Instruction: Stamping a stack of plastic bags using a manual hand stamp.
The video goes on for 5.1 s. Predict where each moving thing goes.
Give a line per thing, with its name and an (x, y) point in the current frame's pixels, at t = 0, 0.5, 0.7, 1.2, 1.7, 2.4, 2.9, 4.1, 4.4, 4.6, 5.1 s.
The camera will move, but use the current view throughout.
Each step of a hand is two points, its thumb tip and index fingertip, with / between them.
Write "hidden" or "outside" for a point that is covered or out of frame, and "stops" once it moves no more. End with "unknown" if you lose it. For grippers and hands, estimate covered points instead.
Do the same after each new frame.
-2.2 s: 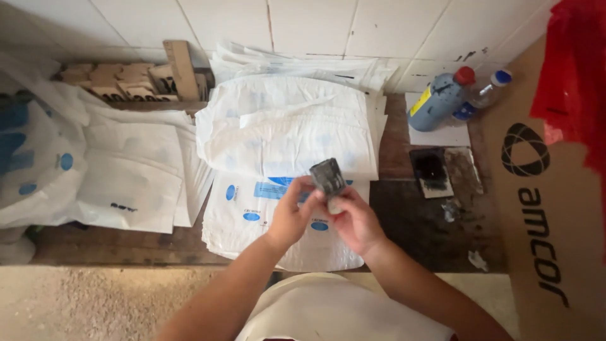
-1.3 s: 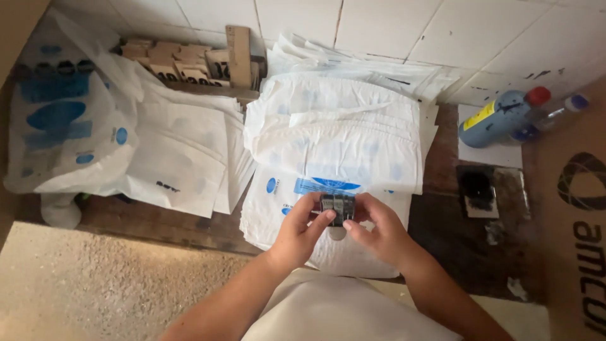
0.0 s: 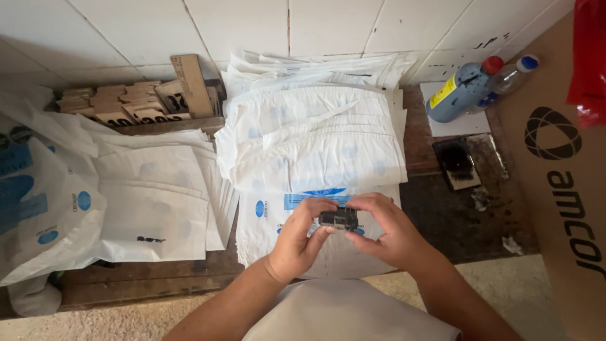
hand stamp with red and white handle: (339, 220) (357, 195) (424, 178) (492, 146) (474, 142) (389, 202) (356, 206) (365, 203) (397, 199) (415, 209) (398, 231)
left hand: (331, 227)/(334, 208) (340, 207)/(339, 194) (343, 230)/(348, 196) (330, 237)/(335, 203) (331, 235)/(335, 201) (331, 234)/(333, 200) (330, 234)/(331, 200) (325, 239)/(336, 221) (315, 216)/(331, 214) (316, 230)/(327, 227) (313, 203)/(314, 203)
right hand: (347, 235)/(349, 204) (371, 212)/(382, 188) (432, 194)/(451, 172) (499, 151)/(514, 125) (476, 149)/(489, 126) (398, 211)/(408, 182) (360, 214)/(366, 188) (363, 211)/(370, 189) (409, 203)/(425, 177) (430, 213)/(446, 188) (407, 245)/(420, 216)

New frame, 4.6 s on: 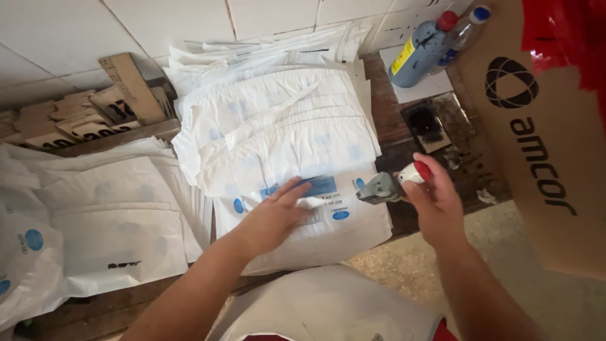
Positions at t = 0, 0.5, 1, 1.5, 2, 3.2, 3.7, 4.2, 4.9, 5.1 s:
hand stamp with red and white handle: (393, 184) (380, 207) (360, 176) (353, 205) (384, 172) (363, 187) (465, 116) (439, 106) (352, 219) (343, 226)
left hand: (299, 221)/(310, 216) (292, 195)/(293, 194) (305, 235)/(312, 218) (292, 188)/(291, 188) (307, 231)/(307, 219) (306, 258)/(317, 232) (300, 221)/(301, 219) (288, 209)/(287, 207) (282, 203)/(283, 205) (283, 206)/(282, 207)
right hand: (409, 185)/(420, 157) (391, 220)/(399, 189) (367, 185)/(373, 158) (355, 216)/(360, 193) (398, 176)/(407, 145) (368, 192)/(374, 162) (476, 120)/(483, 94) (441, 113)/(453, 88) (358, 227)/(355, 204) (350, 233)/(346, 215)

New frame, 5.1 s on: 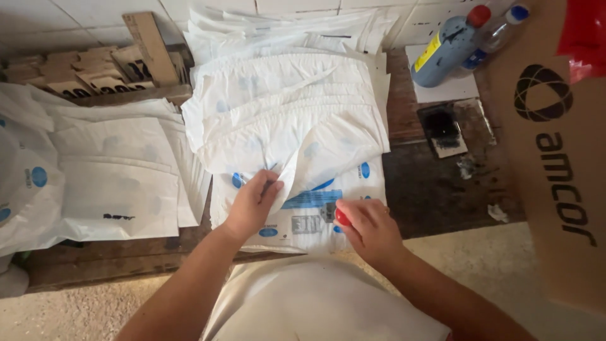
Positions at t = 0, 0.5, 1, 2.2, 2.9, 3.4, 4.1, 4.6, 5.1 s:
hand stamp with red and white handle: (335, 214) (352, 169) (376, 166) (421, 186) (368, 216) (343, 178) (401, 185) (341, 189) (400, 181)
left hand: (278, 186)/(278, 187) (299, 225)/(306, 217) (297, 218)/(299, 215) (291, 260)/(305, 225) (286, 194)/(288, 190) (309, 182)/(315, 173) (309, 212)/(309, 209) (309, 229)/(319, 219) (297, 225)/(295, 210)
right hand: (341, 223)/(339, 203) (368, 158)/(365, 139) (397, 156)/(394, 134) (438, 190)/(456, 157) (372, 227)/(379, 201) (346, 183)/(352, 153) (414, 184)/(427, 152) (341, 193)/(342, 169) (412, 186)/(428, 151)

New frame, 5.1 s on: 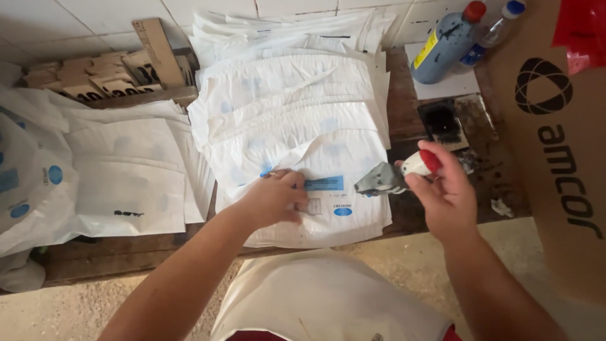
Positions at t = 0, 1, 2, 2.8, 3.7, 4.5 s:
hand stamp with red and white handle: (398, 174) (452, 103) (361, 149) (331, 156) (453, 100) (452, 101)
left hand: (299, 221)/(297, 207) (293, 188)/(289, 186) (304, 213)/(306, 192) (293, 135)/(289, 138) (301, 192)/(306, 178) (304, 176)/(303, 169)
right hand: (410, 179)/(425, 145) (457, 104)/(468, 82) (367, 155)/(378, 126) (333, 160)/(336, 137) (462, 106)/(482, 73) (457, 102)/(471, 78)

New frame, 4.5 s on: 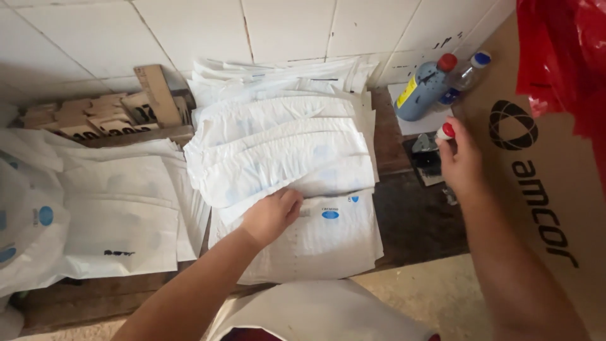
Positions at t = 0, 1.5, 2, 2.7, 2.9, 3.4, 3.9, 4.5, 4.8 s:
hand stamp with red and white handle: (433, 139) (380, 184) (321, 185) (357, 191) (325, 196) (361, 160) (325, 186) (334, 193) (326, 181)
left hand: (297, 209)/(295, 203) (300, 196)/(299, 196) (293, 165)/(291, 165) (293, 190)/(290, 187) (290, 181)/(287, 181) (291, 208)/(290, 201) (292, 200)/(296, 199) (290, 184)/(287, 182) (310, 232)/(316, 219)
right hand: (437, 140)/(448, 119) (392, 189)/(405, 161) (320, 191)/(322, 170) (365, 195)/(374, 166) (326, 203)/(329, 178) (369, 162)/(383, 133) (323, 189)/(324, 170) (334, 200)/(338, 178) (326, 183)/(329, 160)

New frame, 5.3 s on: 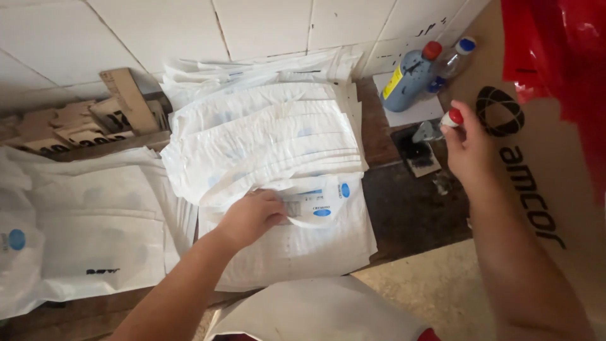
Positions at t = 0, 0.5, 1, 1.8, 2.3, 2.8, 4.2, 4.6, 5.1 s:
hand stamp with red and white handle: (437, 127) (420, 131) (326, 198) (381, 179) (328, 210) (353, 176) (424, 134) (423, 129) (325, 224)
left hand: (283, 216)/(281, 220) (273, 193)/(271, 193) (283, 208)/(275, 172) (284, 237)/(285, 216) (274, 188)/(272, 188) (283, 226)/(282, 219) (272, 199)/(273, 196) (266, 190)/(259, 182) (275, 261)/(281, 226)
right hand: (445, 130)/(453, 105) (424, 132)/(433, 110) (330, 207)/(331, 181) (398, 184)/(413, 154) (332, 220)/(334, 197) (362, 185)/(375, 151) (429, 137)/(439, 118) (425, 133)/(435, 112) (331, 231)/(330, 209)

